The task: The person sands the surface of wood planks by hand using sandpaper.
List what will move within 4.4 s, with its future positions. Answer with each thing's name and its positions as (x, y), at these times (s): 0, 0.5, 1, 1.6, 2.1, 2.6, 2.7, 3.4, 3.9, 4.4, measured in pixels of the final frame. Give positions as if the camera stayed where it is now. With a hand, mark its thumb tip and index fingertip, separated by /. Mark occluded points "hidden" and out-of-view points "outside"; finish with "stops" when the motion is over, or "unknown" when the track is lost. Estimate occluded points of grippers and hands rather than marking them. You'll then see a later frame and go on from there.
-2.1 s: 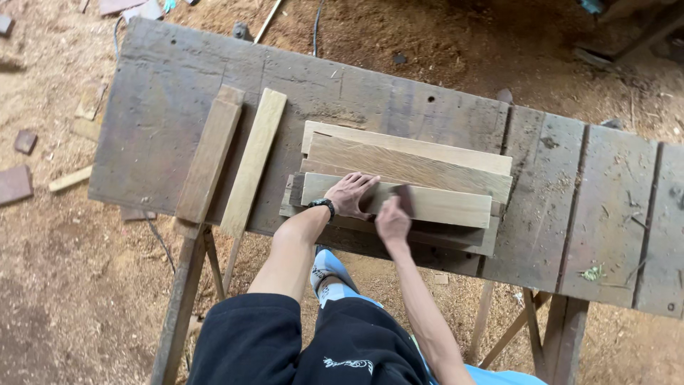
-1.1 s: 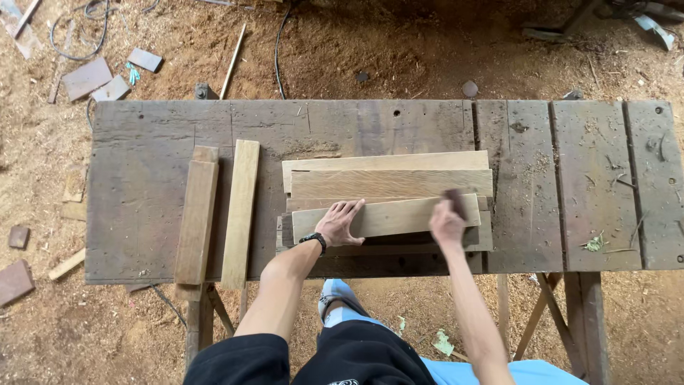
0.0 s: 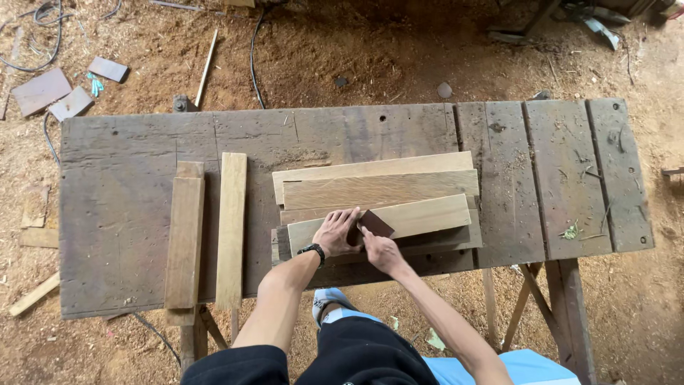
dark brown sandpaper pad: (375, 226) (398, 221) (440, 230) (439, 231) (462, 217) (377, 231) (418, 214) (441, 209) (393, 227) (403, 219)
right hand: (372, 236)/(369, 226) (387, 225)/(390, 221) (422, 222)/(418, 230) (421, 227)/(425, 224) (439, 214)/(441, 213) (369, 243)/(366, 234) (399, 222)/(399, 216) (424, 212)/(425, 212) (385, 233)/(382, 227) (394, 225)/(396, 217)

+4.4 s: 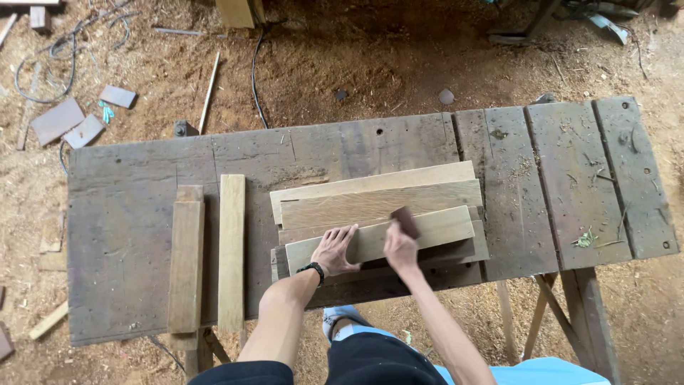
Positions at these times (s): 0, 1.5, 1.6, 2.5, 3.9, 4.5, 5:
dark brown sandpaper pad: (405, 224) (432, 212) (470, 211) (412, 209) (395, 220) (402, 221) (440, 216)
right hand: (396, 230)/(398, 222) (419, 219)/(419, 215) (449, 209)/(451, 205) (402, 216)/(401, 217) (390, 227)/(390, 223) (394, 228)/(395, 224) (425, 212)/(426, 213)

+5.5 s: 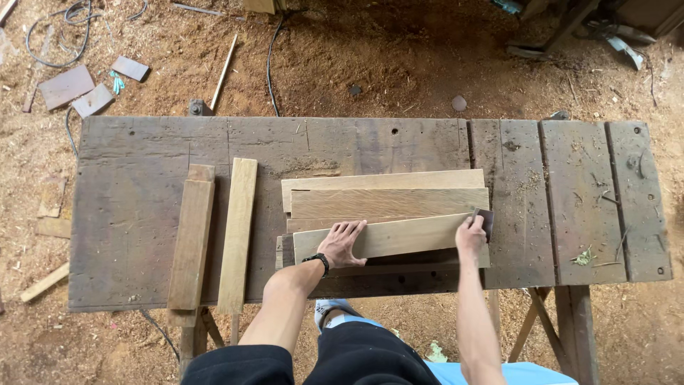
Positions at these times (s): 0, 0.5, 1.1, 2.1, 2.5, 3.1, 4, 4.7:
dark brown sandpaper pad: (483, 225) (418, 218) (387, 226) (465, 234) (420, 221) (395, 218) (427, 208) (412, 210)
left hand: (364, 263)/(362, 220) (364, 261)/(360, 218) (360, 259)/(358, 215) (362, 260)/(361, 216) (356, 258)/(355, 217) (357, 260)/(356, 216) (339, 254)/(346, 230) (334, 255)/(331, 250)
right hand: (464, 215)/(465, 215) (407, 224)/(407, 222) (381, 235)/(379, 231) (442, 223)/(449, 221) (406, 222)/(407, 221) (388, 227)/(386, 225) (409, 207)/(409, 208) (393, 212)/(393, 214)

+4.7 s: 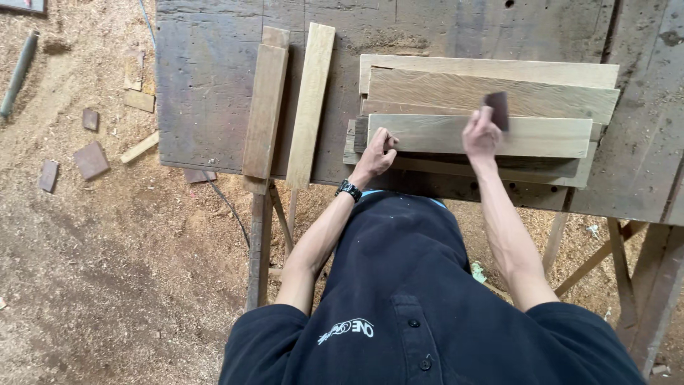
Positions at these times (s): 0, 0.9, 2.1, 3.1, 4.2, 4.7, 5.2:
dark brown sandpaper pad: (497, 111) (383, 130) (342, 103) (355, 89) (350, 101) (356, 102) (360, 108)
left hand: (391, 150)/(387, 144) (388, 146)/(397, 124) (359, 110)/(353, 93) (366, 89)/(356, 74) (364, 99)/(355, 83) (371, 100)/(362, 84) (377, 107)/(369, 92)
right hand: (471, 112)/(471, 114) (451, 136)/(449, 136) (523, 95)/(519, 89) (530, 100)/(525, 96) (538, 88)/(534, 84) (547, 87)/(544, 84) (551, 89)/(548, 85)

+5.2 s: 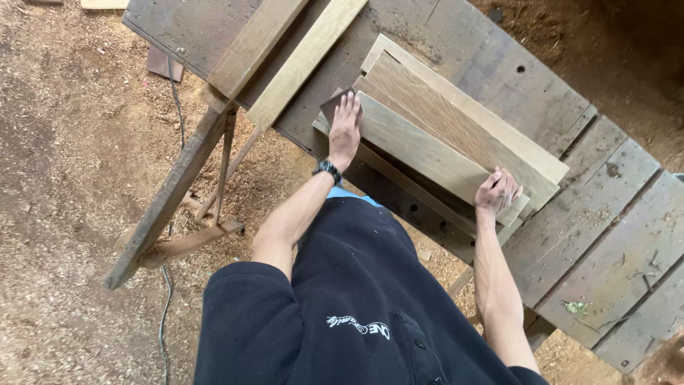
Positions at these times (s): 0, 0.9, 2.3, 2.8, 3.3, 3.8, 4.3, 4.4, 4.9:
dark brown sandpaper pad: (340, 107) (338, 107) (342, 112) (339, 105) (376, 126) (388, 125) (394, 134) (386, 128) (403, 140)
left hand: (356, 115)/(355, 97) (356, 112)/(352, 93) (362, 116)/(357, 100) (354, 113)/(359, 95) (385, 136)/(393, 121) (392, 136)/(401, 120) (400, 144)/(410, 129) (389, 139)/(402, 125) (409, 153)/(421, 137)

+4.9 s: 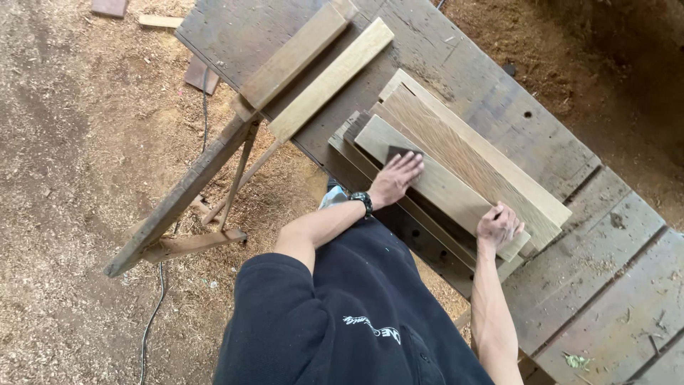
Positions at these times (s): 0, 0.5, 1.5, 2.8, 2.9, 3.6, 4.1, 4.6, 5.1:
dark brown sandpaper pad: (404, 160) (402, 165) (402, 157) (401, 170) (411, 174) (432, 194) (367, 139) (385, 154) (457, 219)
left hand: (409, 174)/(421, 160) (399, 178)/(417, 168) (392, 175)/(412, 177) (403, 195)/(415, 176) (410, 199)/(423, 181) (419, 210)/(436, 206) (356, 155)/(377, 149) (377, 177)/(392, 166) (444, 235)/(463, 230)
right hand: (501, 203)/(496, 200) (503, 201)/(506, 197) (419, 189)/(424, 173) (407, 196)/(407, 192) (414, 201)/(414, 198) (427, 217)/(428, 216) (371, 162)/(372, 158) (385, 178)/(388, 173) (452, 238)/(450, 239)

